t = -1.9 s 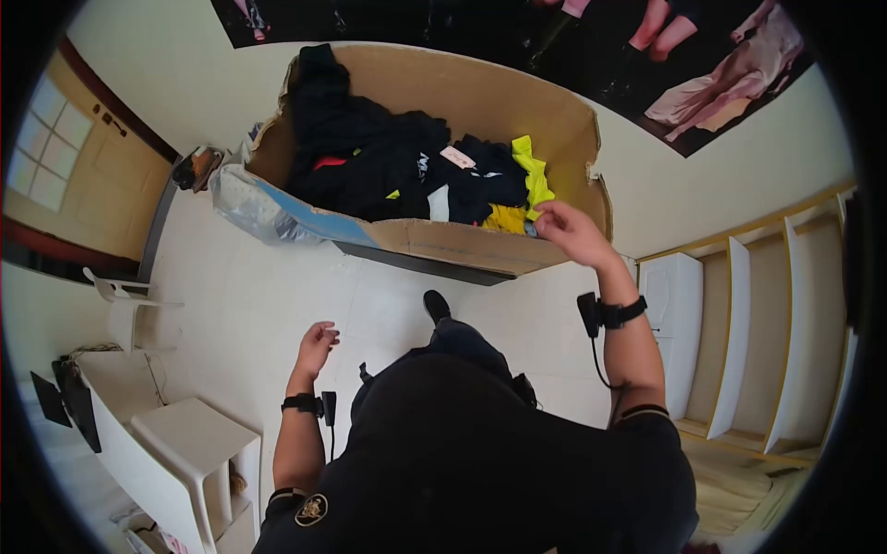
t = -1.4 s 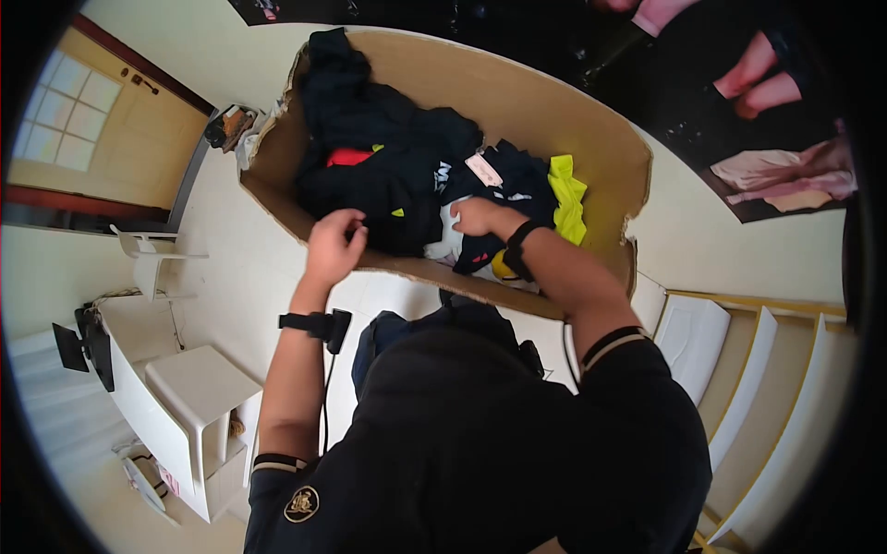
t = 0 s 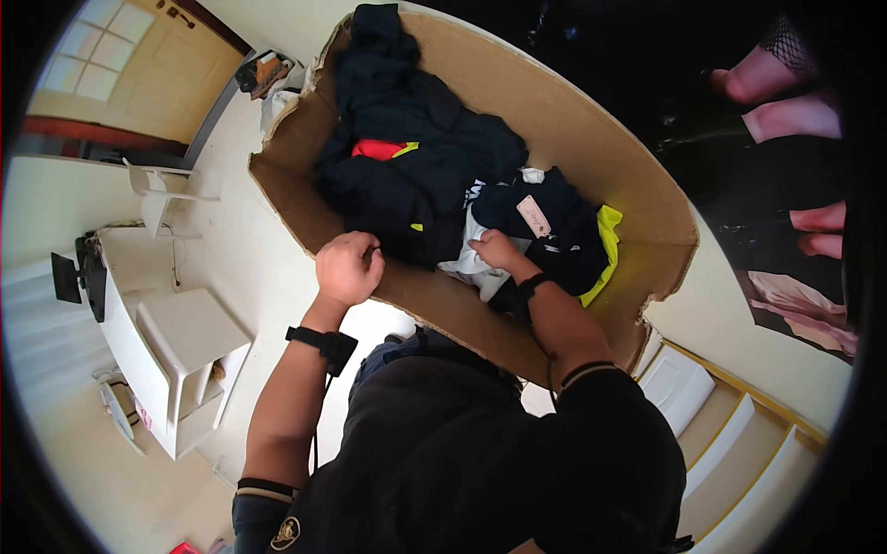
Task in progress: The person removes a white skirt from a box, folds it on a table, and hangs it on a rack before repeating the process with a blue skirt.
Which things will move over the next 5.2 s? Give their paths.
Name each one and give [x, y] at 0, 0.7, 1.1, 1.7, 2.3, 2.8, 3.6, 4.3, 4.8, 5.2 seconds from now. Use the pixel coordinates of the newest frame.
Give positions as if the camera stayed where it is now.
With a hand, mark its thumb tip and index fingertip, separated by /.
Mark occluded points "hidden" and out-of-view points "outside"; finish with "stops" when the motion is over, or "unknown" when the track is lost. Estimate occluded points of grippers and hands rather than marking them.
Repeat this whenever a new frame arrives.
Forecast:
white skirt: [471, 260] [380, 235] [185, 318] [179, 395] [191, 381] [169, 368] [188, 414] [142, 406] [153, 383] [147, 382]
left hand: [375, 253]/[375, 248] [328, 269]/[319, 225] [117, 418]/[101, 381] [145, 462]/[133, 448] [217, 407]/[213, 400] [197, 438]/[197, 434] [200, 464]/[203, 466] [132, 446]/[127, 448] [159, 432]/[161, 436] [153, 417]/[153, 421]
right hand: [471, 244]/[480, 252] [269, 307]/[319, 292] [296, 323]/[286, 283] [188, 404]/[177, 399] [133, 422]/[135, 422] [123, 324]/[123, 324] [145, 347]/[147, 347] [95, 349]/[88, 344] [155, 373]/[147, 363] [162, 387]/[155, 376]

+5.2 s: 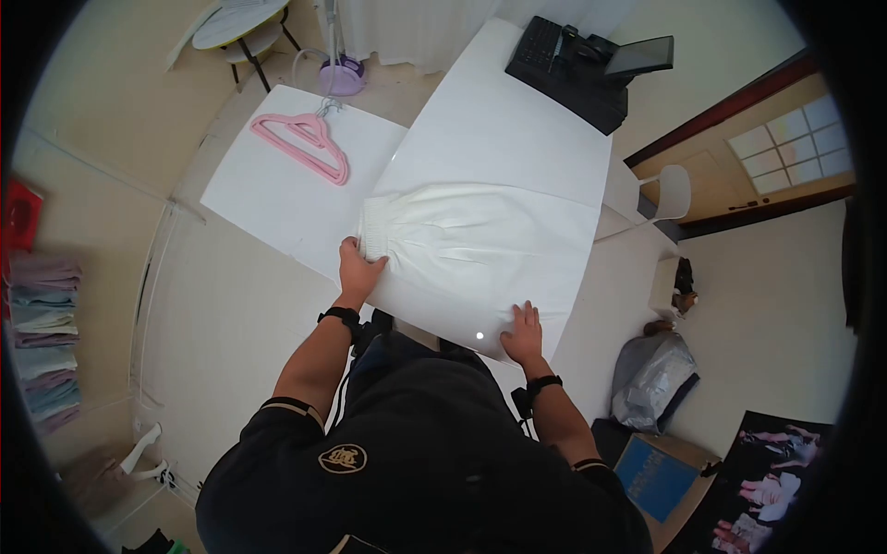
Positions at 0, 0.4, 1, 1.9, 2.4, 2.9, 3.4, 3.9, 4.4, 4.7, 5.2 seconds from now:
white skirt: [471, 249] [466, 247] [468, 246] [492, 257] [488, 271] [475, 282] [473, 290] [487, 293] [521, 291] [472, 290] [470, 289]
left hand: [388, 261]/[361, 243] [385, 255]/[364, 244] [382, 254]/[373, 253] [341, 222]/[332, 205] [274, 222]/[274, 210] [232, 233]/[232, 222] [223, 226]/[222, 216] [219, 221]/[218, 211] [219, 232]/[218, 223] [225, 238]/[225, 230] [217, 242]/[217, 234]
right hand: [508, 334]/[518, 306] [498, 329]/[515, 306] [499, 332]/[516, 307] [541, 322]/[534, 318] [576, 321]/[574, 316] [548, 343]/[548, 346] [551, 344]/[551, 346] [582, 328]/[584, 320] [623, 340]/[629, 330] [558, 338]/[554, 336] [548, 345]/[543, 344]

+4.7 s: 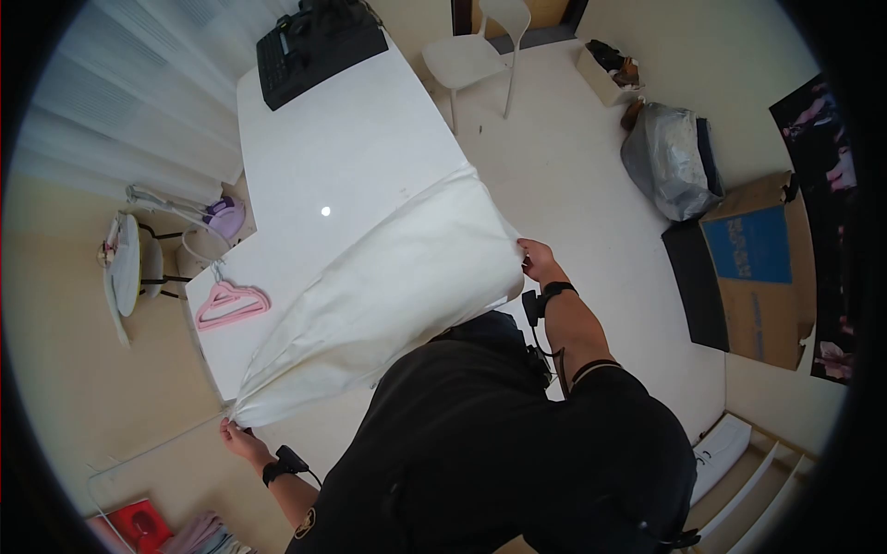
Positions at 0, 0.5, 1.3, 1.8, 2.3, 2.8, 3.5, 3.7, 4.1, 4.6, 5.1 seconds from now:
white skirt: [391, 294] [392, 292] [389, 291] [330, 171] [376, 238] [385, 242] [389, 257] [395, 255] [369, 273] stops
left hand: [228, 422]/[225, 417] [230, 426]/[228, 421] [218, 417]/[217, 413] [144, 322]/[139, 314] [281, 341]/[270, 341] [294, 332]/[302, 335] [300, 342]/[307, 346] [315, 343]/[315, 344] [289, 341]/[288, 339] [263, 304]/[272, 312] [259, 305]/[267, 309]
right hand: [521, 239]/[518, 239] [519, 252]/[516, 255] [527, 228]/[521, 235] [608, 81]/[602, 87] [531, 259]/[529, 267] [507, 225]/[509, 226] [530, 247]/[528, 242] [535, 254]/[533, 250] [537, 252]/[544, 254] [575, 312]/[579, 314] [583, 349]/[585, 352]

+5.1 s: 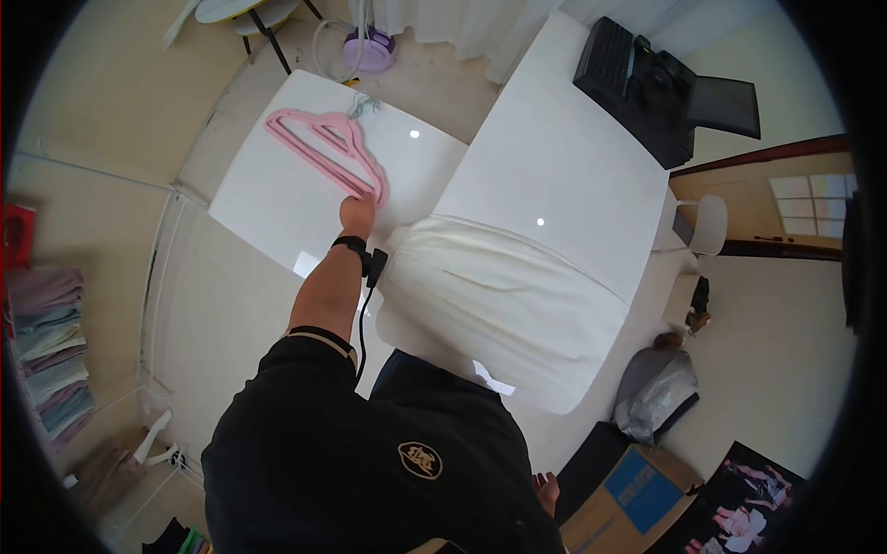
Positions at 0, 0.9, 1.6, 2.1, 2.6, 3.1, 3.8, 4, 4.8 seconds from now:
white skirt: [502, 305] [502, 305] [502, 305] [509, 287] [504, 284] [515, 284] [533, 305] [520, 290] [503, 291]
pink hanger: [328, 151] [395, 149] [546, 313] [533, 311] [521, 306] [525, 298] [528, 304] [529, 307] [540, 322]
left hand: [370, 193]/[369, 203] [417, 273]/[418, 271] [491, 384]/[496, 346] [499, 382]/[501, 374] [501, 379]/[503, 375] [505, 372]/[501, 366] [506, 373]/[502, 363] [507, 372]/[505, 358] [522, 390]/[523, 358]
right hand: [552, 472]/[546, 472] [581, 367]/[587, 353] [536, 335]/[540, 330] [585, 389]/[592, 386] [581, 388]/[563, 383] [607, 381]/[603, 376] [650, 368]/[652, 361] [558, 359]/[563, 351] [538, 348]/[560, 319]

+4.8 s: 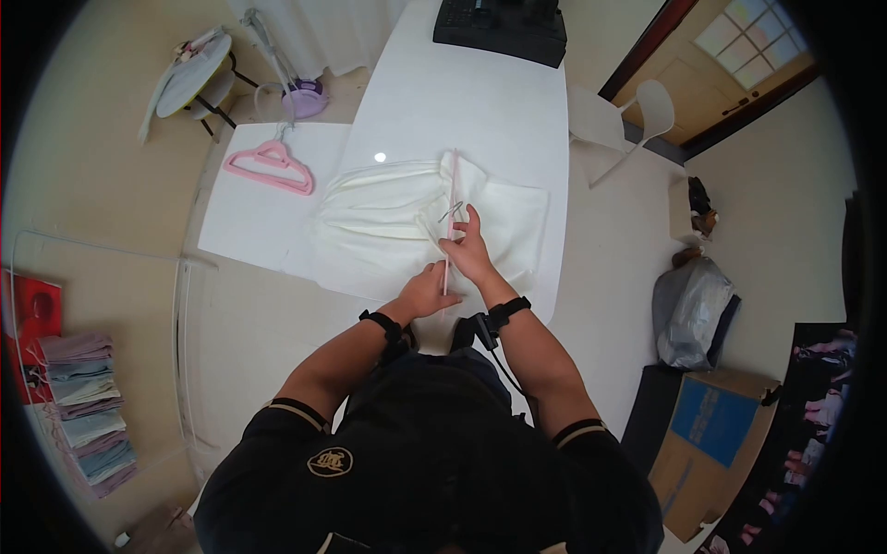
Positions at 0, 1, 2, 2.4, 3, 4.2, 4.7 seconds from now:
white skirt: [430, 224] [438, 213] [429, 209] [387, 225] [399, 226] [357, 219] [320, 338]
pink hanger: [452, 226] [451, 225] [460, 223] [463, 220] [463, 215] [398, 247] [202, 351]
left hand: [458, 297]/[446, 264] [421, 208]/[425, 211] [382, 181]/[391, 180] [275, 239]/[282, 245] [316, 245]/[328, 244] [382, 325]/[378, 278] [263, 419]/[239, 411]
right hand: [443, 241]/[463, 212] [453, 215]/[453, 205] [466, 214]/[463, 205] [466, 209]/[463, 200] [468, 209]/[463, 199] [402, 185]/[389, 165] [194, 385]/[131, 303]

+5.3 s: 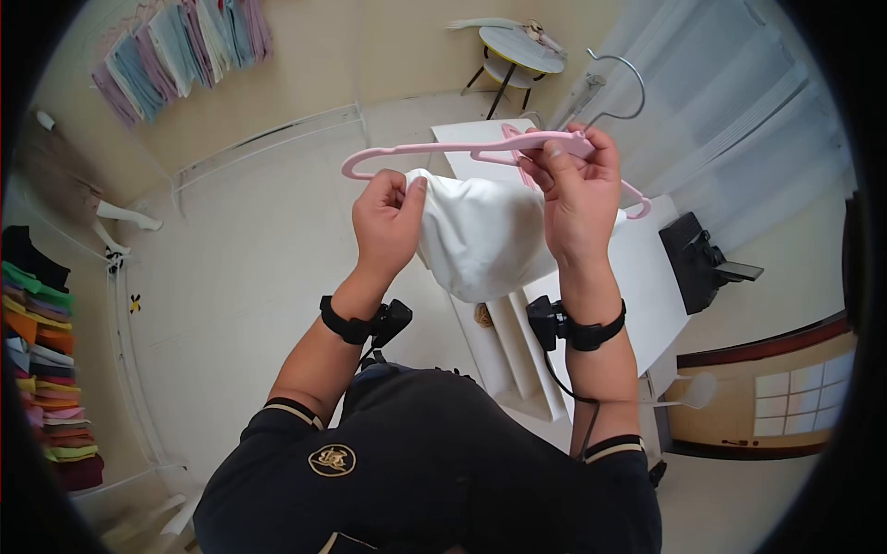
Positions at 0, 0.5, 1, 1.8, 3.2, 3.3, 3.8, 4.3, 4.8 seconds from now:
white skirt: [478, 233] [324, 213] [355, 219] [385, 106] [279, 24] [275, 14] outside outside outside
pink hanger: [499, 152] [342, 152] [358, 142] [373, 63] [274, 8] outside outside outside outside
left hand: [428, 189]/[416, 197] [258, 188]/[232, 178] [264, 201]/[276, 221] [299, 113]/[301, 137] [255, 37]/[262, 44] [256, 25]/[262, 34] outside outside outside
right hand: [555, 143]/[570, 121] [396, 129]/[409, 119] [482, 142]/[496, 133] [446, 78]/[454, 67] [299, 18]/[298, 14] [287, 21]/[285, 16] outside outside outside

